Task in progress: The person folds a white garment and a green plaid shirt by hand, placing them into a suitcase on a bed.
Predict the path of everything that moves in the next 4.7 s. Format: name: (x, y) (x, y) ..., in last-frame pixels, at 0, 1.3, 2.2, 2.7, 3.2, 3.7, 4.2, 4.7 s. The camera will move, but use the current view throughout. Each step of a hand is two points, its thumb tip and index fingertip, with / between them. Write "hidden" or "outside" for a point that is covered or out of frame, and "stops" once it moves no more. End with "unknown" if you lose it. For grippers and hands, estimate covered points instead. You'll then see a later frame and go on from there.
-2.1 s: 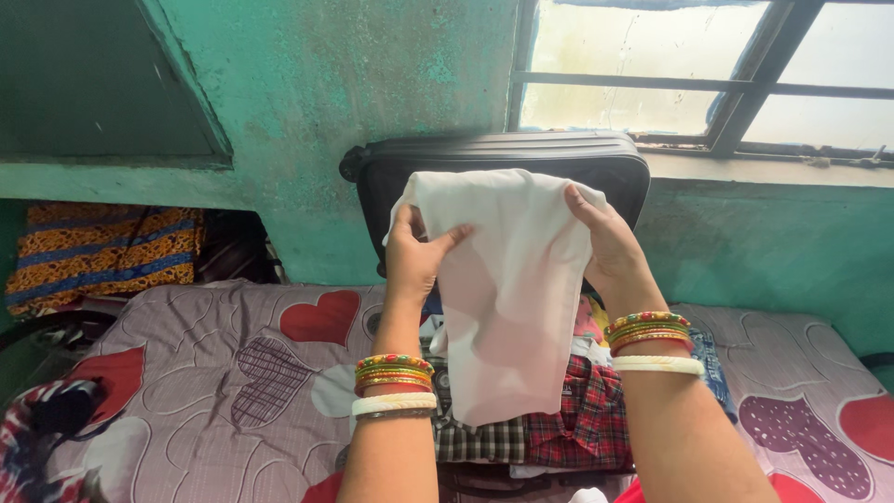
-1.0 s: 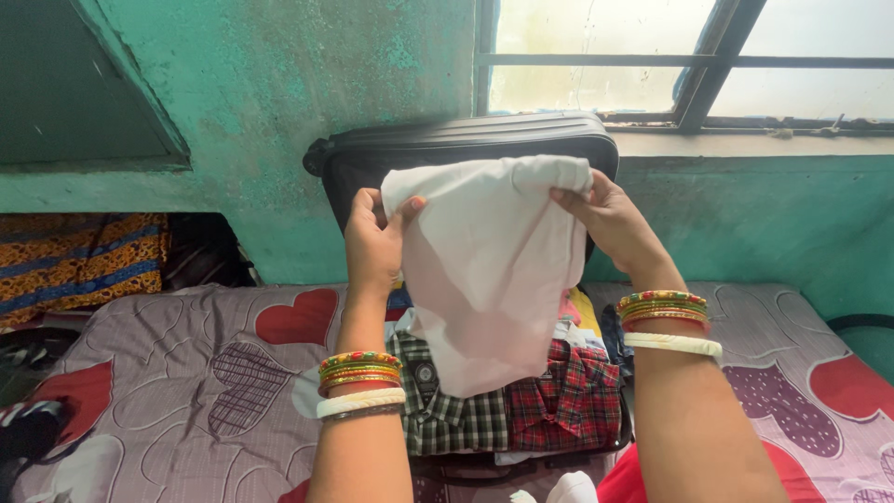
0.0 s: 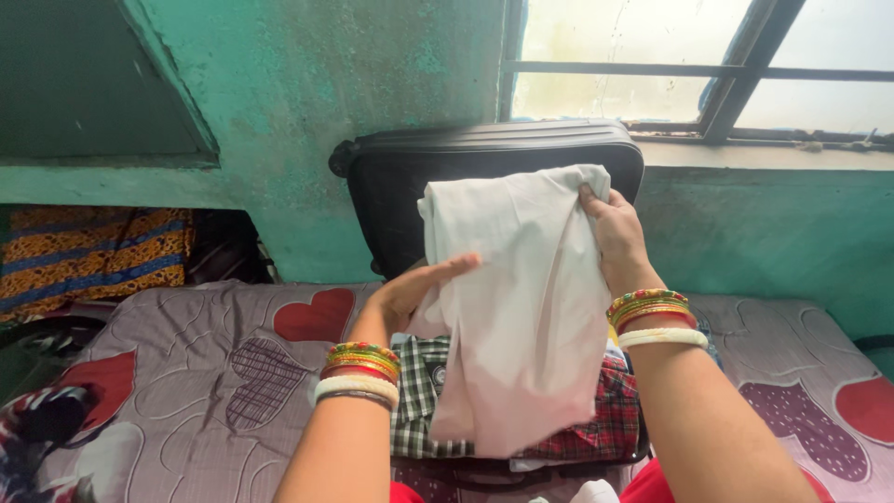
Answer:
white garment: (517, 300) (493, 300) (496, 308) (516, 293) (519, 314) (501, 308) (525, 295) (480, 282)
left hand: (472, 261)/(479, 268) (467, 262)/(476, 265) (459, 243)/(474, 261) (462, 248)/(479, 263) (467, 255)/(484, 267) (459, 261)/(466, 277) (467, 297)/(473, 303) (435, 260)/(446, 267)
right hand: (585, 184)/(577, 184) (538, 261)/(555, 223) (512, 288)/(520, 277) (530, 235)/(532, 232) (527, 300)/(512, 267) (522, 272)/(518, 246) (614, 208)/(634, 213) (495, 265)/(510, 248)

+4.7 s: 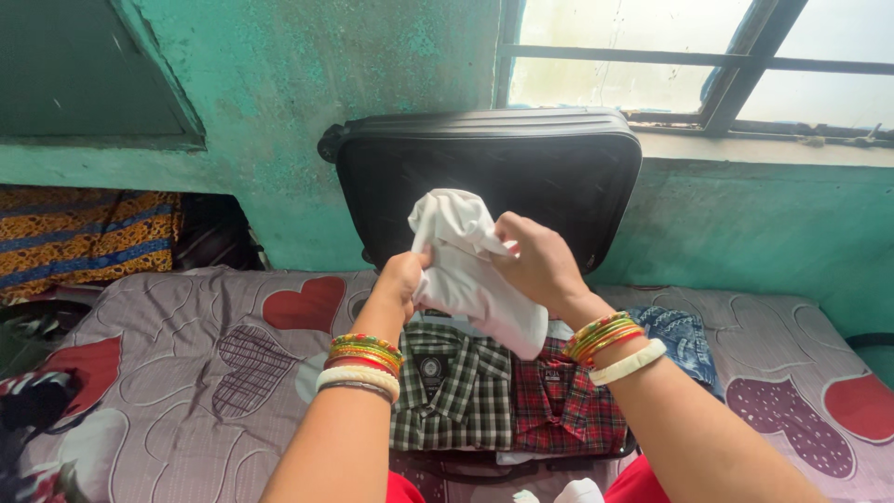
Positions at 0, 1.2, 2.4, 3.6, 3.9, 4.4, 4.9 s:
white garment: (472, 272) (487, 289) (490, 252) (487, 280) (477, 287) (474, 288) (474, 310)
left hand: (427, 249)/(438, 256) (449, 278)/(453, 265) (439, 213)/(466, 224) (462, 243)/(458, 249) (465, 258)/(461, 256) (446, 226)/(462, 244) (465, 243)/(460, 260)
right hand: (488, 255)/(503, 238) (513, 264)/(516, 211) (516, 229)/(517, 215) (547, 186)/(553, 159) (495, 257)/(507, 213) (499, 261)/(507, 227) (487, 268)/(486, 234)

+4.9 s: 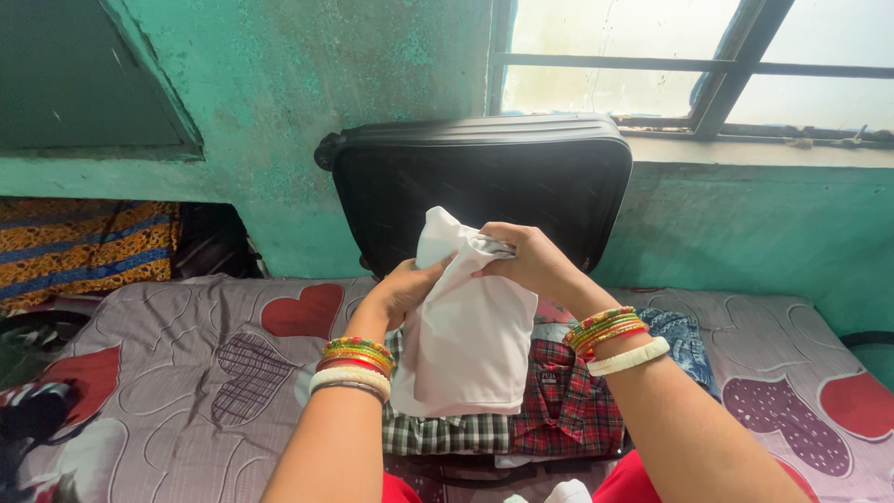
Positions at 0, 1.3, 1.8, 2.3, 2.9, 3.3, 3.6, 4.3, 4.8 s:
white garment: (468, 319) (480, 302) (473, 307) (469, 317) (489, 284) (494, 258) (490, 262) (502, 266) (499, 266)
left hand: (457, 252)/(453, 269) (487, 253)/(483, 247) (460, 240)/(464, 245) (463, 245)/(468, 248) (459, 227)/(440, 214) (435, 224)/(427, 233) (423, 220)/(421, 223) (431, 227)/(441, 248) (466, 239)/(426, 255)
right hand: (479, 276)/(478, 243) (493, 243)/(499, 224) (492, 251)/(499, 226) (487, 258)/(496, 232) (501, 245)/(500, 244) (549, 207)/(535, 223) (547, 215)/(530, 230) (561, 207)/(541, 227) (552, 210)/(541, 236)

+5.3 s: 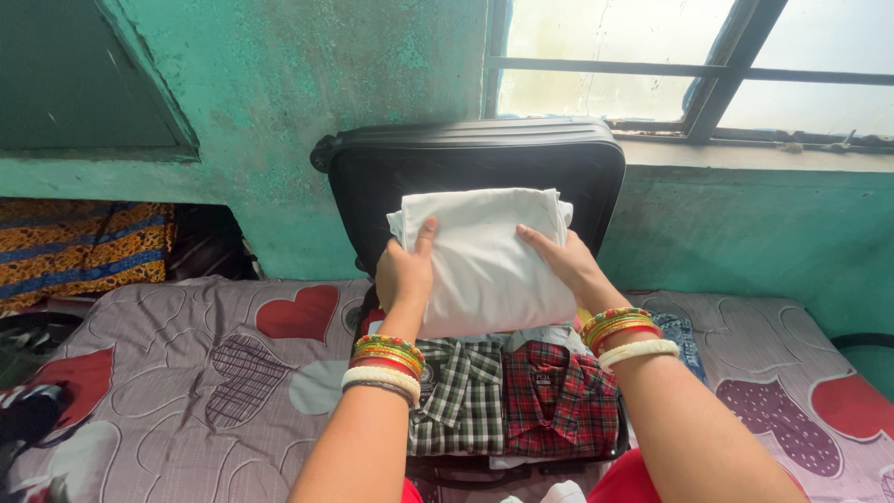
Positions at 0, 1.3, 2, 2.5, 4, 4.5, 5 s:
white garment: (485, 263) (548, 252) (661, 277) (712, 346) (673, 416) (667, 422) (667, 422)
folded acid-wash blue jeans: (677, 337) (677, 337) (677, 337) (677, 337) (677, 337) (712, 278) (684, 295)
left hand: (434, 219)/(411, 251) (517, 268)/(487, 250) (619, 310)/(592, 272) (670, 364)/(654, 332) (654, 420)/(610, 378) (637, 386)/(616, 350) (629, 359)/(615, 352)
right hand: (524, 228)/(529, 236) (606, 240)/(609, 237) (717, 269)/(721, 271) (775, 349)/(782, 351) (705, 387)/(729, 366) (674, 364)/(695, 361) (657, 356)/(692, 358)

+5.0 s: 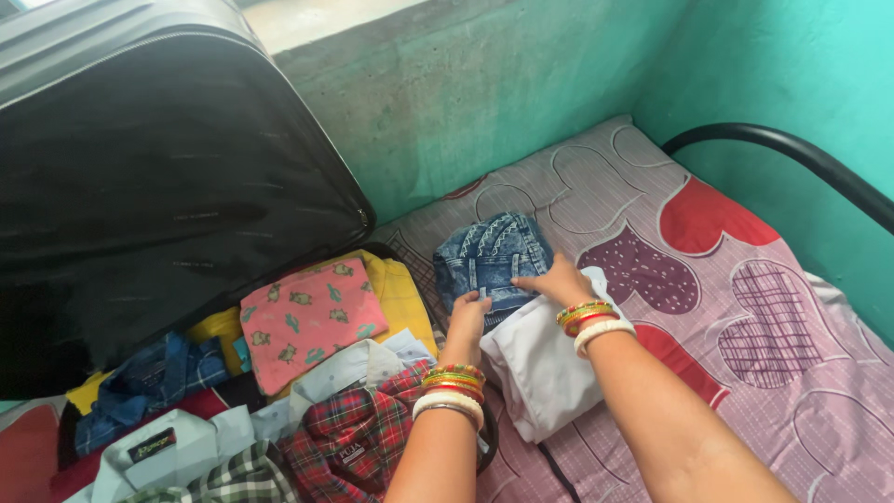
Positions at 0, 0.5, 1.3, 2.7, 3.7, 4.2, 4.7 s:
green plaid shirt: (217, 485) (217, 485) (217, 485) (217, 485) (217, 485) outside outside
folded acid-wash blue jeans: (493, 258) (491, 226) (490, 266) stops
left hand: (489, 302)/(475, 293) (501, 271)/(469, 260) (522, 343)/(485, 301) (414, 396)/(370, 317) outside/(99, 460) outside outside/(99, 492)
right hand: (517, 284)/(554, 261) (520, 237)/(549, 215) (568, 272)/(572, 255) (400, 320)/(403, 281) (121, 481)/(138, 438) outside/(189, 470) outside/(159, 462)

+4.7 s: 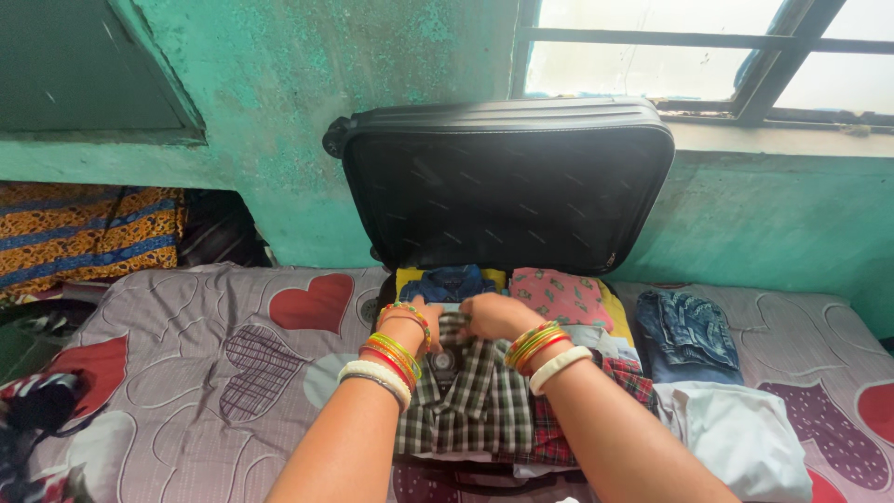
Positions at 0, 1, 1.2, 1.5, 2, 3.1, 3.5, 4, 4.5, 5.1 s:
green plaid shirt: (465, 387) (481, 257) (468, 250) (464, 285) (469, 283) (503, 255) (501, 255) (495, 245) (514, 245) (508, 233)
left hand: (437, 354)/(438, 313) (438, 255)/(439, 249) (424, 243)/(427, 239) (434, 226)/(437, 242) (444, 227)/(435, 260) (424, 227)/(440, 250) (440, 231)/(445, 235) (408, 202)/(435, 220) (433, 246)/(423, 232) (463, 230)/(457, 219)
right hand: (461, 335)/(466, 318) (525, 201)/(547, 187) (524, 244)/(539, 254) (515, 302)/(531, 284) (496, 282)/(500, 262) (560, 185)/(562, 182) (562, 197)/(576, 204) (552, 211)/(572, 194) (594, 181)/(591, 164) (638, 147)/(594, 165)

